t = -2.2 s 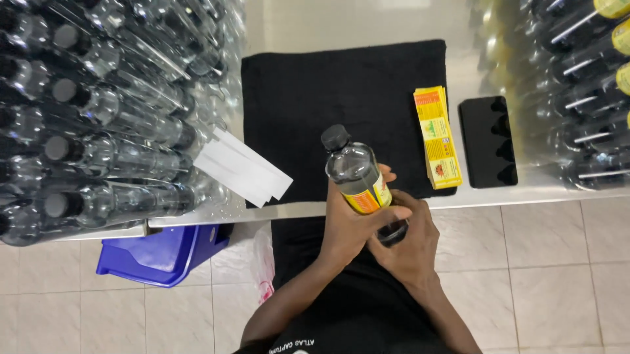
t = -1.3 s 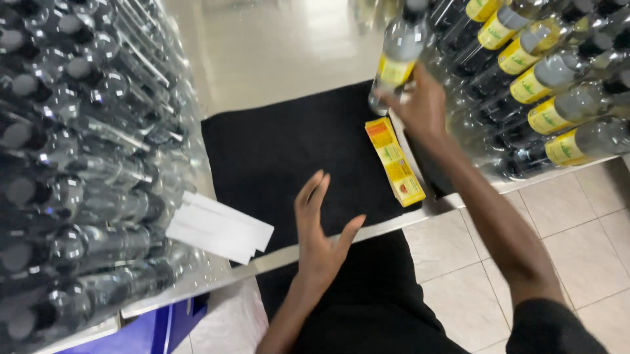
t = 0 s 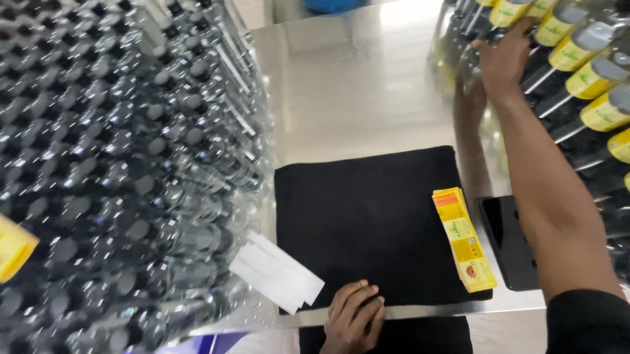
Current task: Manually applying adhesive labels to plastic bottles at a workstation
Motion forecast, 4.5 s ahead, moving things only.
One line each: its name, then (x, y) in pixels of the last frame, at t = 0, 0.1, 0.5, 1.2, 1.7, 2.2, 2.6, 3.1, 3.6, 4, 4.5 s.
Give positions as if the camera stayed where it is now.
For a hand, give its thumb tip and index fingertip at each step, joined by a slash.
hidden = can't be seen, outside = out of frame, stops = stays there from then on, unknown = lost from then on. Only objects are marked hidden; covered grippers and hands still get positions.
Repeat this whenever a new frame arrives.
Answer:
clear bottle with black cap: hidden hidden (229, 172) (279, 192) (388, 278) (387, 264) (393, 257) stops
yellow adhesive label: (463, 240) (463, 240) (463, 240) (463, 240) (463, 240) (463, 240) (463, 240) (463, 240) (463, 240) (467, 247) (448, 297)
left hand: (383, 304)/(383, 303) (383, 311)/(382, 306) outside/(366, 350) outside (371, 297)/(352, 260) (373, 281)/(360, 248) (375, 277)/(362, 248) (372, 278)/(361, 252) (374, 292)/(370, 270) (347, 288)/(345, 272) (424, 306)/(408, 268)
right hand: (471, 39)/(536, 18) (457, 48)/(519, 23) (246, 197)/(251, 154) (272, 207)/(289, 173) (373, 263)/(378, 258) (373, 263)/(389, 238) (390, 262)/(398, 231) (430, 267)/(434, 245) (462, 271)/(468, 252) (480, 266)/(481, 255) (474, 311)/(475, 294)

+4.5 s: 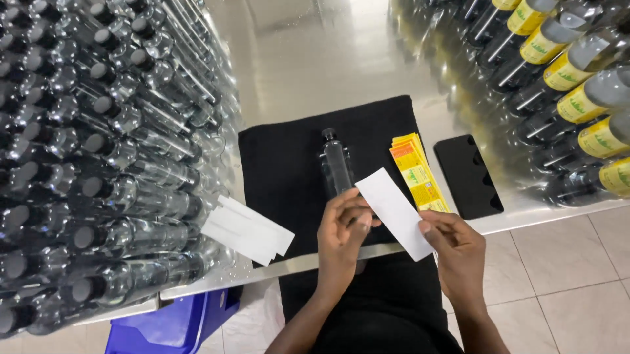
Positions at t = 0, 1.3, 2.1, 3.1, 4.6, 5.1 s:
yellow adhesive label: (395, 213) (414, 226) (424, 211) (343, 214) (340, 194) (352, 191)
white label backing paper: (395, 213) (407, 222) (411, 223) (343, 236) (248, 227) (248, 227)
left hand: (368, 218)/(356, 190) (382, 220)/(381, 218) (385, 228)/(377, 207) (273, 215)/(298, 208) (314, 197)/(319, 193) (326, 190)/(331, 191)
right hand: (421, 226)/(422, 213) (433, 207)/(436, 212) (453, 211)/(453, 204) (416, 249)/(417, 245) (416, 201)/(410, 189) (373, 187)/(380, 190)

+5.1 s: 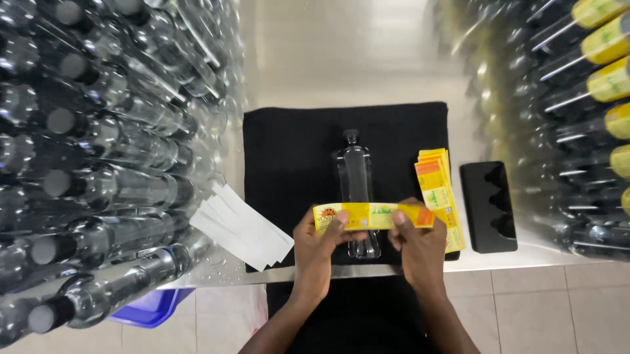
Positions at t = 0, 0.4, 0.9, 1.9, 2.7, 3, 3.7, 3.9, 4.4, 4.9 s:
clear bottle with black cap: (357, 192) (357, 192) (357, 192) (357, 192) (357, 192) (357, 192) (357, 189) (359, 195) (401, 217) (400, 221)
yellow adhesive label: (373, 216) (366, 193) (364, 185) (366, 182) (366, 183) (366, 182) (362, 180) (365, 187) (411, 248) (411, 269)
left hand: (346, 215)/(348, 211) (343, 187)/(336, 188) (340, 180)/(333, 168) (344, 177)/(336, 166) (343, 178)/(334, 168) (342, 178)/(333, 168) (345, 173)/(338, 170) (349, 184)/(342, 179) (399, 273)/(358, 226) (381, 288)/(381, 270)
right hand: (394, 211)/(399, 214) (382, 186)/(386, 189) (380, 180)/(384, 175) (384, 178)/(387, 177) (384, 177)/(387, 178) (383, 178)/(386, 179) (371, 182)/(379, 182) (375, 189)/(383, 180) (379, 274)/(393, 227) (361, 259)/(398, 238)

